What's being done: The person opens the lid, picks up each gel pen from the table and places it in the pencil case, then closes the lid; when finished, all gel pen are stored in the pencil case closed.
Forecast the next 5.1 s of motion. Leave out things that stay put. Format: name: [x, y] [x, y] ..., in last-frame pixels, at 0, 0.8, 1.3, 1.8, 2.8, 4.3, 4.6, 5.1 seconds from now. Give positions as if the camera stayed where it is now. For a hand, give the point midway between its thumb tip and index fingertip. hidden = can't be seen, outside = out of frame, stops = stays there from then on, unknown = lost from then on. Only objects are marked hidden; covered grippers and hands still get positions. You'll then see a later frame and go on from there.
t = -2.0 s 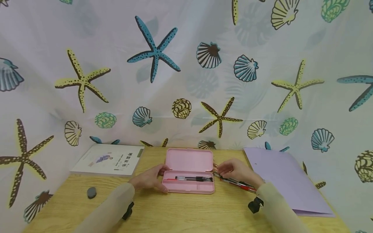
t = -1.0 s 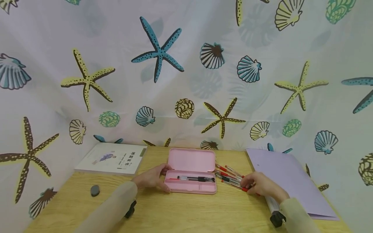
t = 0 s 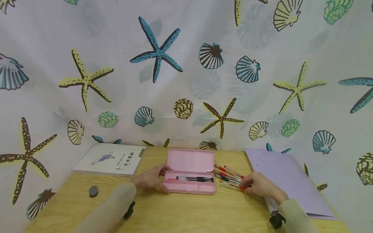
red gel pen: [233, 186] [220, 177] [204, 173] [194, 174] stops
right hand: [226, 182] [214, 174] [202, 170] [194, 169] [190, 168] [206, 162] [211, 168] [210, 172]

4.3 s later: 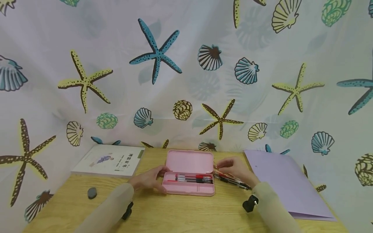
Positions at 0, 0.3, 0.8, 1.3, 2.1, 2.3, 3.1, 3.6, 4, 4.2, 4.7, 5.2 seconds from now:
black gel pen: [228, 180] [228, 180] [228, 182] [229, 183] [227, 177] [224, 177] [200, 175] [190, 176] [183, 177] stops
right hand: [205, 163] [210, 169] [209, 173] [208, 174] [206, 166] [202, 166] [183, 167] [173, 169] [168, 170] stops

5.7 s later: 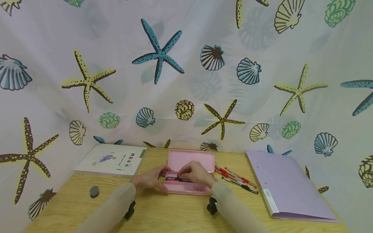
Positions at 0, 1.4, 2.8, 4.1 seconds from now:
black gel pen: [241, 186] hidden [241, 187] [235, 182]
right hand: [171, 169] [210, 173] [226, 179] [219, 173]

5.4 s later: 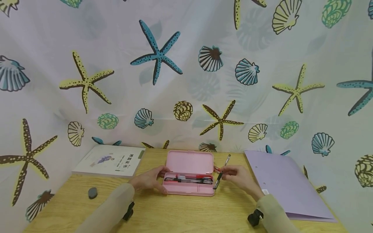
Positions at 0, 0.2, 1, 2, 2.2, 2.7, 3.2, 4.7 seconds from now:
black gel pen: [222, 172] [217, 171] [200, 173] [184, 175] stops
right hand: [208, 168] [202, 167] [187, 169] [174, 168] [172, 169] [173, 170] [173, 168] [207, 167]

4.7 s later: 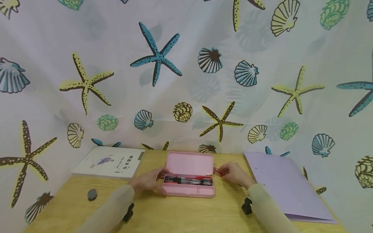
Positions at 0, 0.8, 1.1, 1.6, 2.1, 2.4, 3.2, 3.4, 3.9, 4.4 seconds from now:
red gel pen: [228, 178] [227, 179] [228, 177] [222, 173] [215, 172] [206, 173] [189, 175] [185, 175] stops
right hand: [207, 169] [206, 172] [207, 167] [200, 165] [194, 165] [188, 167] [174, 168] [170, 169] stops

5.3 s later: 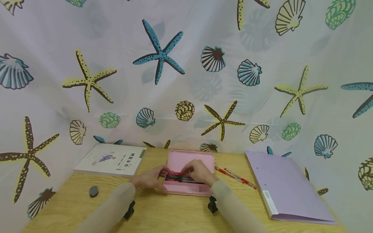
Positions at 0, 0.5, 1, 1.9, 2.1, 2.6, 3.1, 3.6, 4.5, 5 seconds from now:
red gel pen: [229, 175] hidden hidden [229, 175] [228, 176] [230, 179] [227, 176] [214, 177] [187, 176] [184, 177]
right hand: [174, 168] [184, 164] [204, 162] [211, 165] [207, 166] [208, 168] [206, 164] [193, 165] [175, 172] [173, 174]

